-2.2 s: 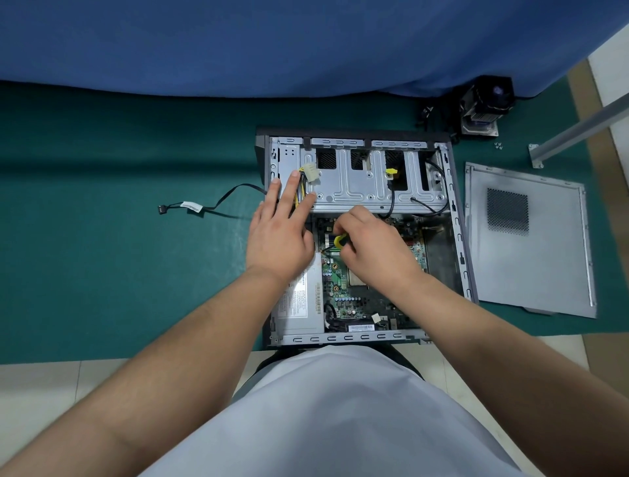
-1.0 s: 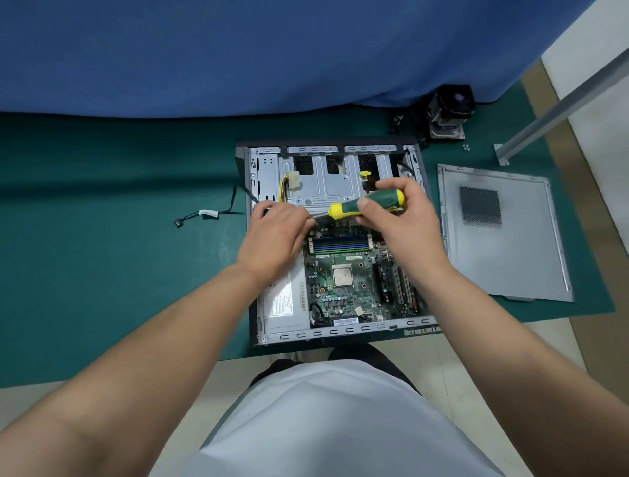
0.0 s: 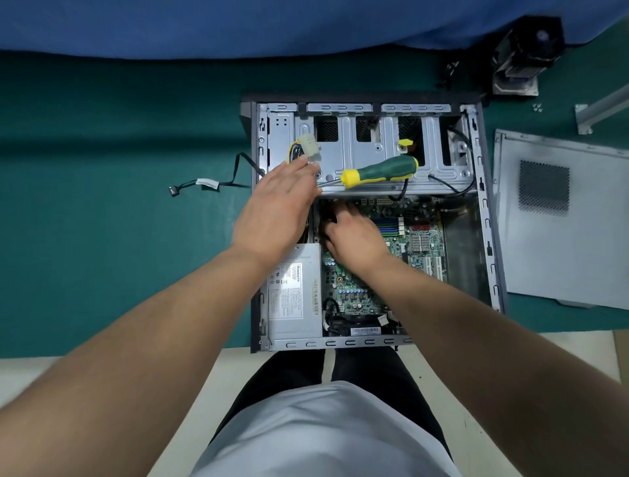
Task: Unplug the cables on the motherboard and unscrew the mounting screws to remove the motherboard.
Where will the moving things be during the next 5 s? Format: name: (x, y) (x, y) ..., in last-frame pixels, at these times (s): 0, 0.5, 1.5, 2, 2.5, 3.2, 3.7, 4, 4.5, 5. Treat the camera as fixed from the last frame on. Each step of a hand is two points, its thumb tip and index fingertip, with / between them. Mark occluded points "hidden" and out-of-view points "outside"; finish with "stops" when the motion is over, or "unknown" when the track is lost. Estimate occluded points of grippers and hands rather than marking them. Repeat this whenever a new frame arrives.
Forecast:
green and yellow screwdriver: (370, 174) (370, 173) (444, 91) (440, 94) (438, 93) (493, 133) (503, 196) (475, 202) (459, 209) (457, 212)
left hand: (308, 188)/(310, 177) (306, 188)/(310, 177) (386, 118)/(391, 98) (390, 113)/(388, 105) (387, 114)/(387, 108) (420, 172)/(427, 150) (354, 216)/(349, 178) (346, 213)/(348, 179) (342, 214)/(347, 178) (341, 213)/(346, 177)
right hand: (334, 240)/(334, 236) (332, 238)/(333, 234) (513, 139)/(516, 137) (479, 123)/(470, 124) (467, 133)/(471, 124) (494, 128)/(535, 93) (490, 200)/(533, 148) (466, 209)/(494, 169) (449, 215)/(474, 183) (450, 220)/(466, 193)

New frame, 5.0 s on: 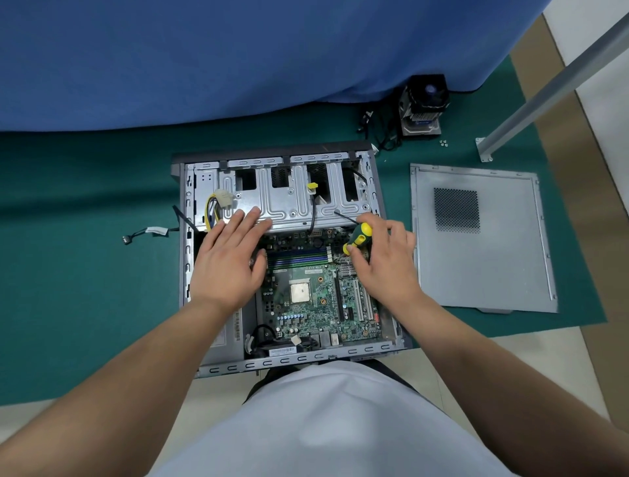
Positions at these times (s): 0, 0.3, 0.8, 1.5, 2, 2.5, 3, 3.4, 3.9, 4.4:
green and yellow screwdriver: (356, 240) (356, 247) (352, 245) (346, 251) (350, 243) (343, 251) (349, 247) (346, 250) (350, 253) (352, 249)
right hand: (352, 247)/(360, 223) (354, 256)/(355, 235) (351, 240)/(362, 229) (343, 256)/(343, 237) (338, 245)/(356, 234) (344, 252)/(340, 238) (348, 243)/(348, 231) (349, 249)/(343, 229) (353, 243)/(349, 228) (354, 250)/(349, 225)

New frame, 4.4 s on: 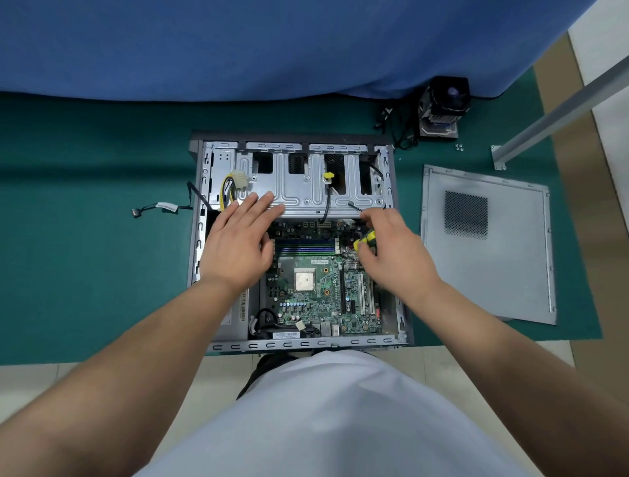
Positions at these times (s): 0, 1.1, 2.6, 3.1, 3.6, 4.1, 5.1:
green and yellow screwdriver: (364, 241) (389, 239) (490, 186) (424, 195) (442, 173) (424, 153) (447, 163)
small silver screw: hidden hidden (413, 245) (388, 208) hidden hidden (406, 159)
left hand: (265, 235)/(277, 204) (269, 233)/(278, 207) (368, 214)/(361, 210) (394, 208)/(390, 202) (364, 170)/(370, 157) (350, 168)/(346, 127) (353, 159)/(354, 138)
right hand: (365, 242)/(362, 217) (390, 236)/(395, 202) (466, 167)/(472, 167) (395, 205)/(401, 204) (423, 179)/(425, 181) (417, 165)/(417, 164) (439, 132)/(444, 135)

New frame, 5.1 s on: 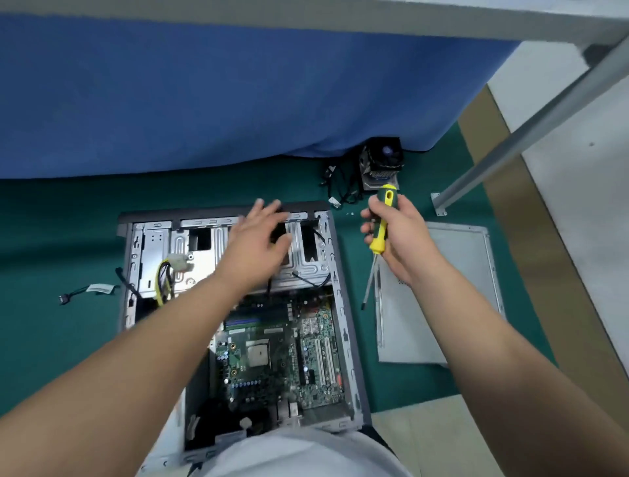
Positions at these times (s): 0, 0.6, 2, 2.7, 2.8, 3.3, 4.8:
green and yellow screwdriver: (380, 230) (284, 324) (235, 383) (236, 391) (236, 391) (215, 402) (199, 417)
black power cable with white connector: (211, 411) (211, 411) (211, 394) (211, 398) (210, 399) (206, 398) (186, 416)
left hand: (291, 232)/(291, 209) (265, 354)/(270, 349) (203, 340)/(201, 341) (205, 339)/(201, 339) (204, 339)/(201, 338) (205, 338)/(202, 337) (176, 356)/(175, 352)
right hand: (369, 202)/(374, 204) (277, 312)/(292, 307) (233, 382)/(235, 366) (233, 392)/(238, 372) (233, 393)/(237, 373) (212, 410)/(210, 388) (188, 402)/(213, 379)

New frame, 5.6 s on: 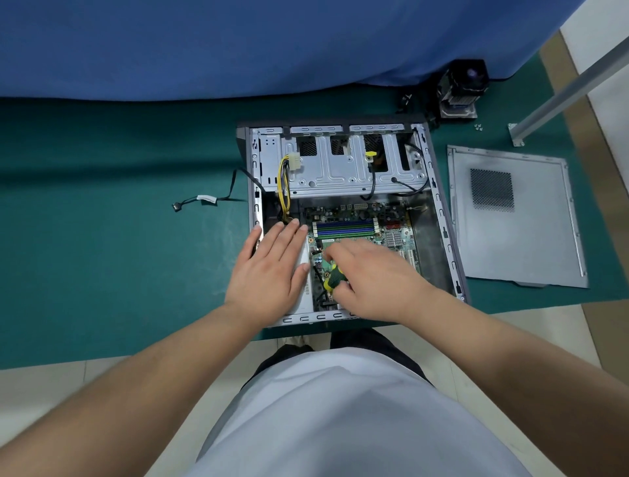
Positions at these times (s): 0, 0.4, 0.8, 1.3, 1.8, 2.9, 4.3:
green and yellow screwdriver: (333, 279) (336, 275) (331, 282) (336, 279) (334, 283) (347, 280) (367, 267)
right hand: (335, 280)/(331, 260) (326, 264)/(343, 256) (328, 271)/(336, 258) (335, 276)/(332, 262) (331, 270)/(330, 250) (356, 287)/(343, 273) (371, 270)/(369, 257)

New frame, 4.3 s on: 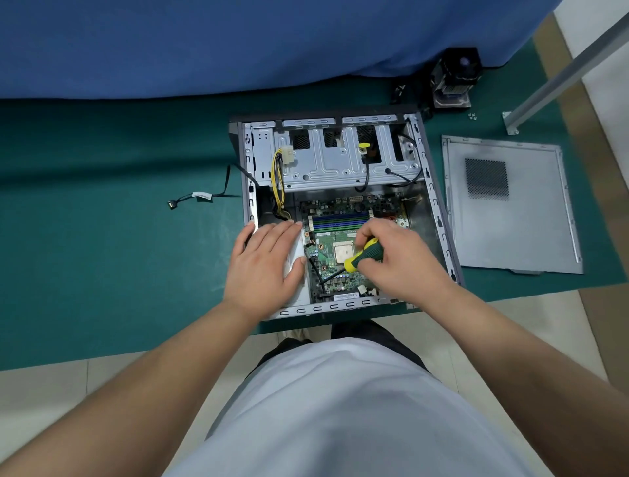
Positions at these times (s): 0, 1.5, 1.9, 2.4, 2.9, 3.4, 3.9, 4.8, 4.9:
green and yellow screwdriver: (361, 258) (545, 130) (473, 161) (458, 158) (453, 129) (435, 131) (468, 135) (436, 219) (433, 231)
small silver screw: hidden (464, 195) (429, 175) hidden hidden hidden (428, 132) stops
left hand: (299, 254)/(297, 224) (423, 183)/(417, 189) (433, 169)/(443, 176) (434, 153)/(450, 159) (377, 143)/(373, 110) (379, 152)/(366, 114) (379, 154)/(372, 114) (315, 216)/(312, 178) (312, 217)/(312, 179)
right hand: (365, 261)/(363, 247) (527, 110)/(545, 105) (443, 172)/(451, 164) (444, 157)/(457, 162) (441, 134)/(441, 136) (426, 137)/(425, 139) (457, 111)/(463, 111) (427, 222)/(423, 198) (427, 233)/(420, 213)

